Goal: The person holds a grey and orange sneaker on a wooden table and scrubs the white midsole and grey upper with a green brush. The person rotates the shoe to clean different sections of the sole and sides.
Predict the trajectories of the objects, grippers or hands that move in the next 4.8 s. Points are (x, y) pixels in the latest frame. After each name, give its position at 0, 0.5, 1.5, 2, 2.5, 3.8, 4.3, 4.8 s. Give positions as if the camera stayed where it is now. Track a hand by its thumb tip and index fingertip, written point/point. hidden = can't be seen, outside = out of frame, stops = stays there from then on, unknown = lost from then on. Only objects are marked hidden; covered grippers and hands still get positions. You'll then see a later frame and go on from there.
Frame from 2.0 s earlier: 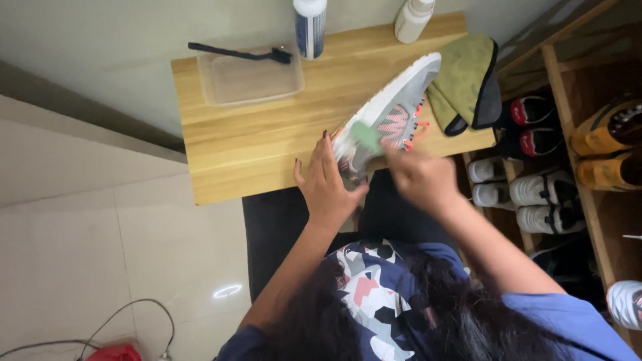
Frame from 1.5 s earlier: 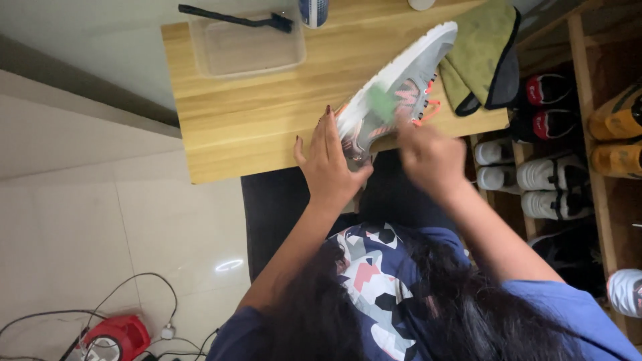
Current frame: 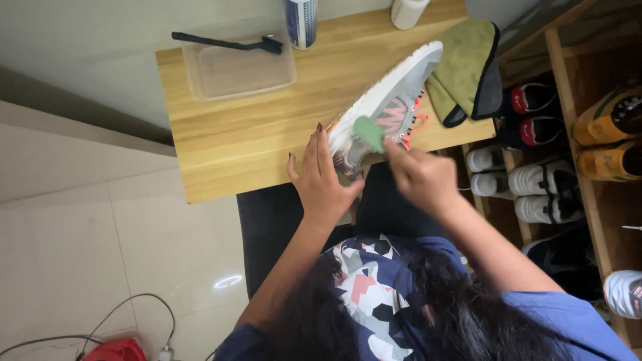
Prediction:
green scrub brush: (374, 136) (377, 126) (350, 138) (370, 119) (341, 157) (355, 137) (403, 87) (349, 141)
left hand: (357, 175)/(323, 129) (358, 174)/(321, 128) (362, 168)/(303, 134) (361, 171)/(305, 137) (352, 158)/(306, 139) (370, 165)/(316, 135) (366, 169)/(315, 133) (368, 163)/(313, 133)
right hand: (394, 159)/(385, 148) (393, 152)/(389, 140) (376, 165)/(360, 146) (389, 145)/(383, 134) (366, 181)/(349, 163) (377, 164)/(364, 143) (423, 116)/(413, 106) (375, 165)/(362, 153)

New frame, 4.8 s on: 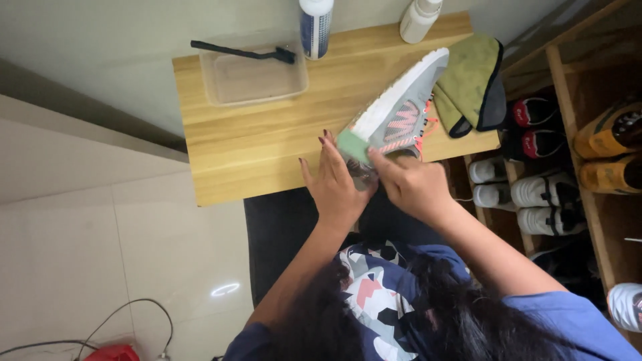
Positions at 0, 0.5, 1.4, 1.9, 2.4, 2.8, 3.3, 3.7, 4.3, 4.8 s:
green scrub brush: (359, 148) (389, 121) (396, 130) (380, 161) (395, 146) (389, 161) (406, 145) (410, 146) (419, 151) (404, 157)
left hand: (377, 170)/(326, 140) (375, 173)/(324, 137) (374, 175)/(327, 137) (376, 176)/(330, 136) (375, 176)/(333, 134) (375, 176)/(333, 136) (376, 174)/(333, 135) (376, 177)/(333, 135) (378, 175)/(338, 134) (377, 176)/(340, 133)
right hand: (385, 172)/(372, 160) (413, 145)/(400, 131) (413, 156)/(409, 148) (406, 180)/(391, 168) (409, 170)/(402, 162) (412, 182)/(399, 168) (421, 171)/(413, 156) (427, 168)/(420, 157) (432, 174)/(429, 160) (413, 183)/(411, 167)

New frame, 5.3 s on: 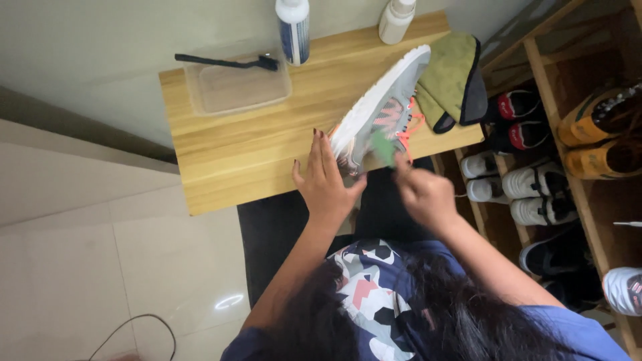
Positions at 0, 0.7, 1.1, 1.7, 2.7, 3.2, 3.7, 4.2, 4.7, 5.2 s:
green scrub brush: (387, 151) (369, 127) (417, 90) (418, 106) (405, 108) (413, 101) (417, 100) (408, 97) (395, 111) (403, 117)
right hand: (399, 177)/(396, 167) (386, 152)/(386, 149) (423, 120)/(421, 101) (421, 130)/(424, 112) (407, 131)/(410, 113) (416, 126)/(418, 106) (419, 120)/(422, 103) (412, 123)/(413, 105) (405, 139)/(404, 119) (407, 141)/(403, 135)

